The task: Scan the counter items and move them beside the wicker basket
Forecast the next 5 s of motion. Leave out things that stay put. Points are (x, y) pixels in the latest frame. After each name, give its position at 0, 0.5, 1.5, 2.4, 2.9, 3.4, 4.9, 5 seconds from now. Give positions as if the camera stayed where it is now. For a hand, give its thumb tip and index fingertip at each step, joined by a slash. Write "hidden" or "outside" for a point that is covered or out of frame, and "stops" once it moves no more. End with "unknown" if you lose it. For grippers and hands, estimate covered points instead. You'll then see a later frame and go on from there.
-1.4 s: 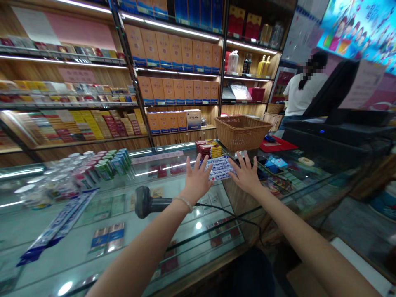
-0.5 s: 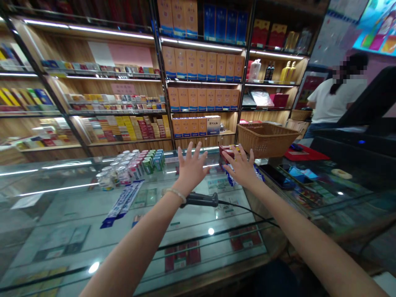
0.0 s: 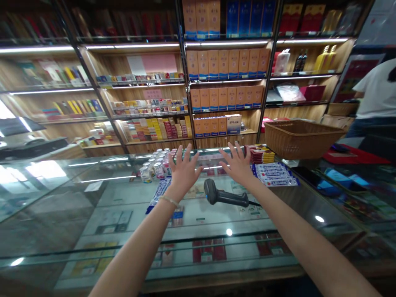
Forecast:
blue and white candy stick pack: (160, 193) (160, 193) (161, 195) (182, 170) (214, 159) (215, 163) (214, 167) (213, 165)
left hand: (202, 167)/(199, 155) (172, 178)/(169, 168) (162, 203)/(155, 205) (169, 180)/(168, 178) (201, 164)/(202, 161) (203, 167)/(202, 164) stops
right hand: (221, 162)/(220, 150) (206, 169)/(205, 159) (198, 178)/(195, 167) (202, 170)/(202, 157) (223, 161)/(223, 149) (226, 164)/(227, 159) (224, 165)/(224, 165) (224, 163)/(225, 154)

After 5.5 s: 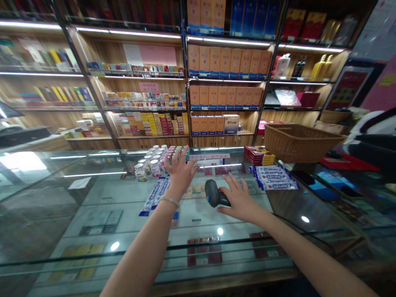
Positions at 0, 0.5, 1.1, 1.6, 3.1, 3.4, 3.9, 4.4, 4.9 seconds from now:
black handheld barcode scanner: (220, 196) (229, 175) (228, 177) (225, 178) (225, 188) stops
blue and white candy stick pack: (209, 163) (204, 160) (202, 161) (202, 159) (216, 166) (216, 166) stops
left hand: (197, 167)/(197, 163) (194, 165)/(193, 162) (192, 166)/(191, 163) (192, 165)/(191, 162) (207, 171)/(206, 167) (208, 169)/(207, 162) (208, 168)/(206, 168) (211, 172)/(210, 161) (205, 167)/(204, 163)
right hand: (218, 210)/(219, 192) (230, 184)/(226, 176) (226, 186)/(224, 175) (227, 186)/(227, 179) (227, 167)/(225, 166) (228, 165)/(227, 164) (226, 169)/(226, 161) (226, 167)/(226, 162) (230, 162)/(234, 157)

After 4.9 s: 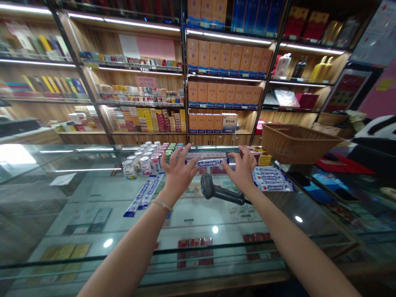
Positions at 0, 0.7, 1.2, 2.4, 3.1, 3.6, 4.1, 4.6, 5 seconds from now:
blue and white candy stick pack: (210, 163) (218, 155) (260, 154) (269, 166) (267, 170) stops
left hand: (198, 167)/(197, 162) (204, 159)/(202, 156) (243, 159)/(243, 156) (257, 167)/(256, 166) (258, 168)/(257, 155) (255, 163)/(252, 150) (224, 156)/(222, 142) (185, 161)/(183, 149) (161, 169)/(160, 156)
right hand: (224, 162)/(229, 157) (236, 153)/(235, 155) (277, 154)/(275, 156) (283, 166)/(281, 167) (278, 165)/(280, 157) (271, 164)/(274, 151) (238, 158)/(241, 143) (205, 161)/(207, 145) (192, 166)/(194, 151)

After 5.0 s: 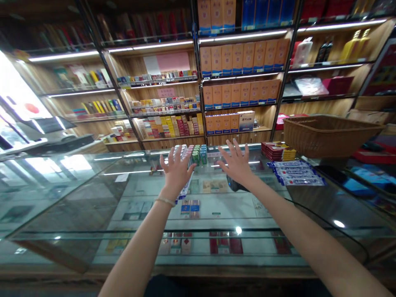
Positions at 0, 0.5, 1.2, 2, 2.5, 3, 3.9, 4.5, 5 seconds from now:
blue and white candy stick pack: (185, 188) (185, 188) (185, 188) (196, 186) (198, 178) (215, 158) (233, 157) stops
left hand: (194, 164)/(191, 154) (180, 179)/(176, 172) (190, 192)/(188, 189) (193, 194)/(190, 189) (190, 187)/(190, 182) (206, 165)/(204, 160) (223, 162)/(222, 157) (225, 163)/(226, 158) (223, 160)/(222, 162)
right hand: (218, 161)/(218, 148) (204, 171)/(203, 159) (200, 180)/(193, 171) (209, 182)/(207, 179) (210, 176)/(208, 175) (227, 159)/(225, 155) (243, 160)/(242, 153) (244, 160)/(245, 159) (242, 163)/(242, 157)

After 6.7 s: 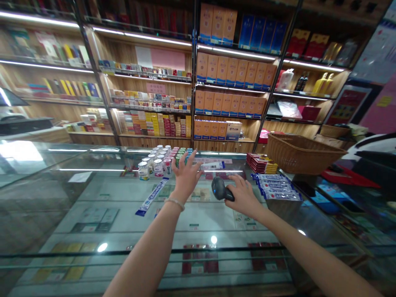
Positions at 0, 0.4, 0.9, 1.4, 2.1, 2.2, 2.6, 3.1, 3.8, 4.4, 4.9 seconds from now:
black handheld barcode scanner: (224, 191) (236, 173) (231, 183) (232, 181) (228, 185) (226, 187) (225, 192) (230, 192) stops
blue and white candy stick pack: (210, 166) (208, 165) (208, 167) (208, 166) (210, 166) (210, 166) (209, 165) (216, 167) (221, 169) stops
left hand: (201, 172)/(203, 166) (199, 171)/(200, 165) (199, 171)/(200, 166) (199, 172)/(201, 166) (200, 172)/(201, 166) (200, 172)/(201, 166) (200, 171)/(201, 165) (205, 171)/(207, 165) (214, 173)/(213, 170) (213, 169)/(211, 172) (215, 171)/(213, 164)
right hand: (227, 199)/(227, 192) (234, 183)/(232, 179) (231, 193)/(230, 184) (232, 191)/(230, 180) (230, 195)/(231, 186) (228, 197)/(229, 188) (224, 203)/(226, 189) (227, 173)/(225, 158) (233, 170)/(231, 169) stops

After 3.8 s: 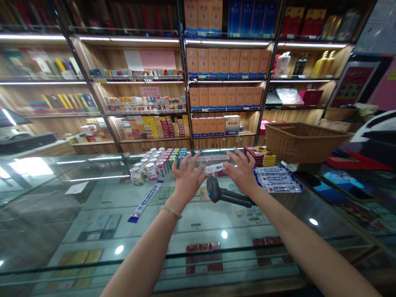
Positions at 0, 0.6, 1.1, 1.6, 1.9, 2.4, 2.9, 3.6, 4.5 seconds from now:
blue and white candy stick pack: (213, 168) (215, 168) (214, 168) (214, 167) (215, 165) (235, 154) (275, 157) (275, 165) (276, 164)
left hand: (206, 173)/(206, 169) (204, 169)/(203, 172) (206, 171)/(204, 163) (205, 171)/(203, 166) (206, 170)/(204, 165) (225, 160)/(225, 156) (264, 163)/(263, 159) (267, 171)/(266, 167) (272, 169)/(270, 157)
right hand: (226, 168)/(224, 167) (224, 169)/(223, 163) (225, 170)/(224, 164) (225, 169)/(225, 162) (226, 168)/(226, 159) (246, 156)/(246, 149) (287, 161)/(284, 153) (286, 171)/(283, 166) (283, 165)/(283, 153)

